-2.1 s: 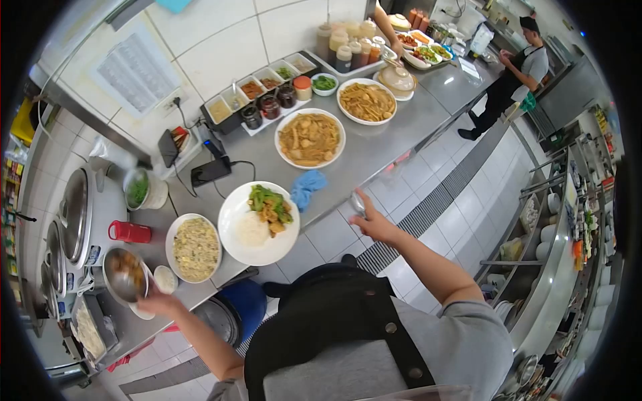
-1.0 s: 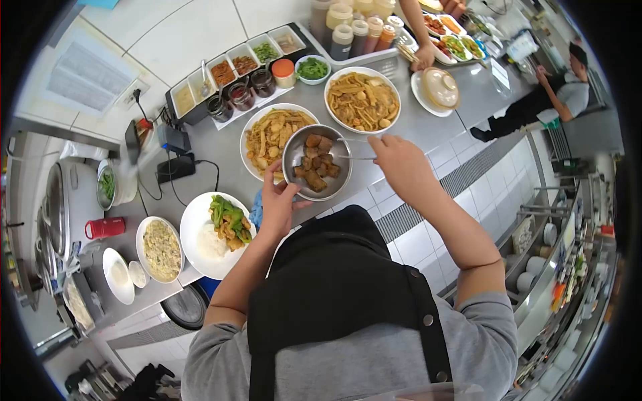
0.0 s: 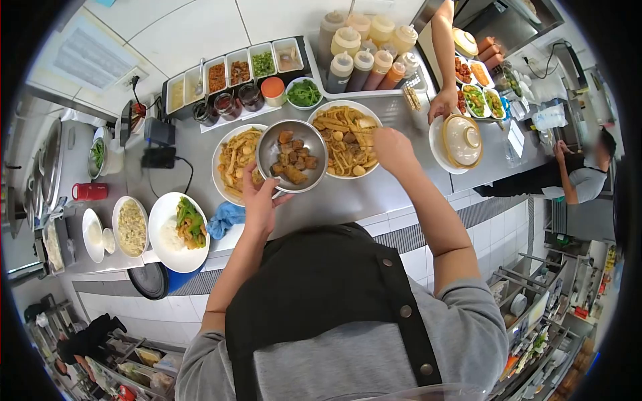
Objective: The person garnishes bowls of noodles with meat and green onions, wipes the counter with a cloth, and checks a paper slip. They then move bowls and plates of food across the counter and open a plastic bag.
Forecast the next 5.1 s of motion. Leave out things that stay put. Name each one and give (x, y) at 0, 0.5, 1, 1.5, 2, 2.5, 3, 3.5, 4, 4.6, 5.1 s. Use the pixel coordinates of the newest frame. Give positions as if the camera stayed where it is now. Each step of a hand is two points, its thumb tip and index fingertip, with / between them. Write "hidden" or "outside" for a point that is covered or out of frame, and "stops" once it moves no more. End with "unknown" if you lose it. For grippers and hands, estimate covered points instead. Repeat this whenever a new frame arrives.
steel bowl of meat pieces: (292, 156) (310, 156) (291, 155) (275, 154) (268, 159) (168, 166) (220, 157) (216, 163) (164, 199) (101, 227) (92, 156)
metal tongs: (361, 135) (331, 147) (362, 127) (335, 130) (286, 133) (249, 151) (223, 137) (215, 139) (252, 153) (240, 170) (128, 190)
left hand: (276, 181)/(260, 162) (289, 181)/(276, 155) (273, 180)/(259, 159) (257, 181)/(243, 160) (246, 184)/(236, 164) (163, 199)/(150, 193) (207, 188)/(192, 174) (206, 194)/(190, 181) (174, 226)/(160, 228) (110, 247)/(110, 241) (89, 170)/(90, 170)
right hand: (378, 143)/(380, 144) (355, 152)/(353, 146) (384, 139)/(384, 129) (348, 132)/(348, 122) (314, 132)/(306, 120) (266, 151)/(262, 145) (247, 143)/(244, 137) (236, 140)/(230, 128) (266, 151)/(265, 145) (258, 183)/(252, 161) (140, 205)/(131, 181)

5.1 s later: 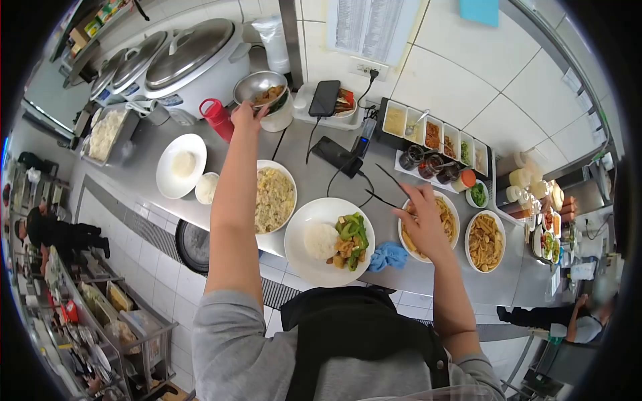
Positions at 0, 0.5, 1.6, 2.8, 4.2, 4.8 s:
metal tongs: (389, 187) (265, 94) hidden hidden hidden hidden
blue cloth: (387, 257) (387, 257) (387, 257) (390, 227) (400, 188) (401, 190)
metal spoon: hidden hidden hidden hidden (454, 147) (472, 146)
left hand: (254, 102)/(250, 102) (267, 227)/(266, 218) (418, 255)/(416, 259) (409, 223)/(407, 223) (416, 185)/(413, 187) (417, 185)/(413, 188)
right hand: (397, 213)/(403, 185) (275, 96)/(277, 84) (491, 274)/(481, 274) (460, 156)/(457, 151) (461, 147)/(459, 148) (484, 157)/(480, 155)

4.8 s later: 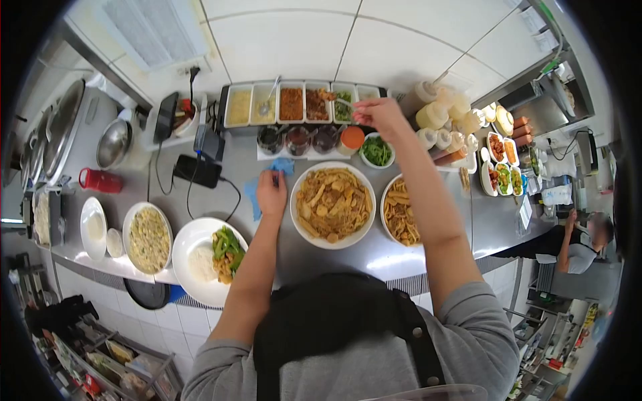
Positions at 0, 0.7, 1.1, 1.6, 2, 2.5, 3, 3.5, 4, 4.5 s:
metal spoon: (339, 99) (344, 95) (347, 93) (352, 106) (367, 107) (366, 192) (359, 107) (347, 103) (384, 110) (439, 216)
right hand: (360, 107)/(355, 106) (395, 183)/(385, 171) (359, 99)/(360, 99) (361, 106)/(358, 105) (386, 116)/(381, 113) (391, 197)/(380, 193) (380, 116)/(376, 116) (353, 104)/(358, 104) (401, 120)/(396, 117) (452, 234)/(449, 223)

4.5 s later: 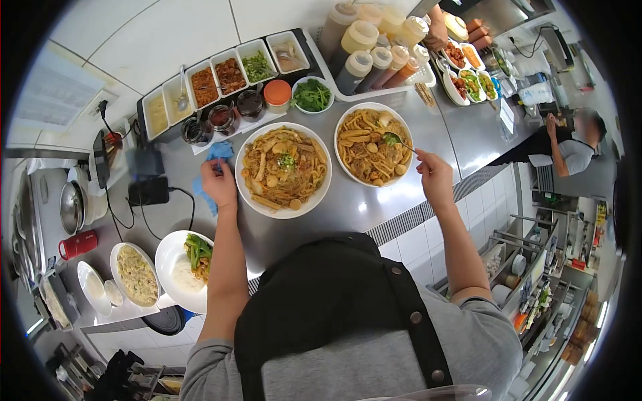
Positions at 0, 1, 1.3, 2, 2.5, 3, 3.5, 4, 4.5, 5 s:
white bowl of noodles: (283, 169) (283, 169) (283, 169) (283, 169) (283, 169) (283, 169) (283, 169) (283, 170) (297, 177) (415, 163)
white bowl of noodles: (373, 144) (373, 144) (373, 144) (373, 144) (373, 144) (373, 144) (373, 144) (373, 144) (374, 145) (457, 145)
metal spoon: (403, 144) (270, 77) (237, 67) (244, 63) (372, 104) (360, 90) (226, 50) hidden hidden hidden
left hand: (223, 160)/(219, 163) (218, 159)/(216, 163) (219, 159)/(217, 164) (221, 159)/(218, 163) (222, 159)/(220, 164) (219, 165)/(217, 162) (250, 217)/(234, 205) (263, 213)/(261, 203) (281, 217)/(285, 213) (414, 200)/(411, 194)
right hand: (425, 161)/(417, 149) (239, 53)/(239, 52) (243, 64)/(243, 64) (257, 60)/(253, 62) (402, 116)/(394, 112) (394, 117)/(385, 101) (244, 55)/(247, 57) (378, 103)/(379, 90) (417, 161)/(411, 161) (481, 166)/(476, 164)

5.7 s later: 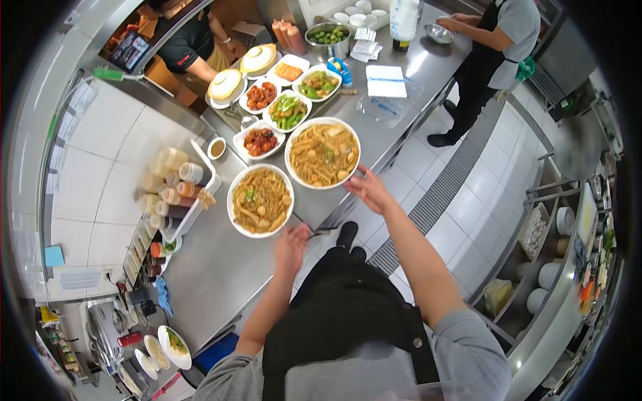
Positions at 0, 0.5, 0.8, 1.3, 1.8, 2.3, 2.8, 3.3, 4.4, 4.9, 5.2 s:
wooden clothespin: (347, 92) (347, 92) (321, 117) (262, 178) (201, 257) (201, 210) (197, 216) hidden hidden hidden hidden
printed paper order slips: hidden hidden hidden hidden hidden hidden (69, 116) (67, 108) (105, 293) (112, 271) (112, 267)
left hand: (288, 229)/(296, 224) (362, 139)/(363, 137) (358, 94)/(358, 89) (367, 67)/(365, 60) (211, 258)/(206, 259) (206, 212)/(203, 210) (138, 178)/(140, 178) (74, 109)/(76, 116) (135, 262)/(129, 260) (147, 266)/(138, 257) (148, 264)/(140, 256)
right hand: (353, 178)/(352, 167) (403, 138)/(399, 148) (449, 188)/(448, 192) (457, 138)/(460, 142) (431, 142)/(431, 145) (420, 186)/(420, 189) (439, 207)/(439, 208) (449, 198)/(449, 199) (124, 265)/(113, 253) (146, 256)/(123, 237) (149, 256)/(123, 236)

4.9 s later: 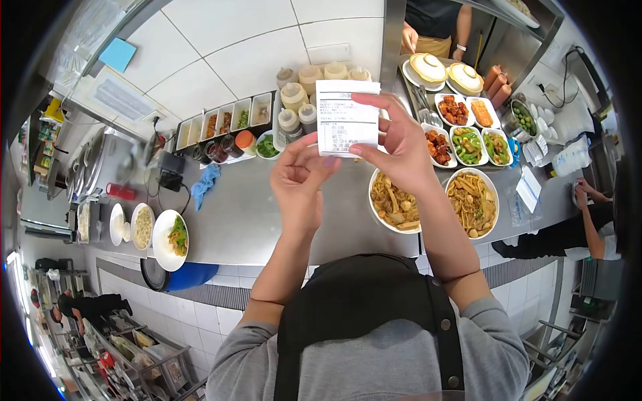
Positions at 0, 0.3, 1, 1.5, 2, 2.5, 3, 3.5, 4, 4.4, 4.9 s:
printed paper order slips: (347, 118) (335, 112) (334, 117) (333, 120) (332, 122) (329, 122) (332, 122) (336, 125) (331, 128) (330, 130) (353, 133)
left hand: (329, 158)/(316, 135) (325, 156)/(316, 137) (319, 156)/(316, 142) (318, 158)/(312, 144) (311, 155)/(310, 144) (316, 152)/(309, 139) (310, 152)/(307, 138) (315, 152)/(309, 136) (312, 150)/(303, 132) (311, 151)/(298, 132) (284, 147)/(287, 129)
right hand: (354, 150)/(356, 100) (350, 152)/(347, 97) (349, 154)/(346, 103) (347, 157)/(342, 107) (345, 158)/(342, 108) (344, 156)/(339, 108) (346, 158)/(342, 110) (351, 158)/(344, 112) (348, 163)/(340, 115) (346, 164)/(337, 118) (357, 168)/(351, 123)

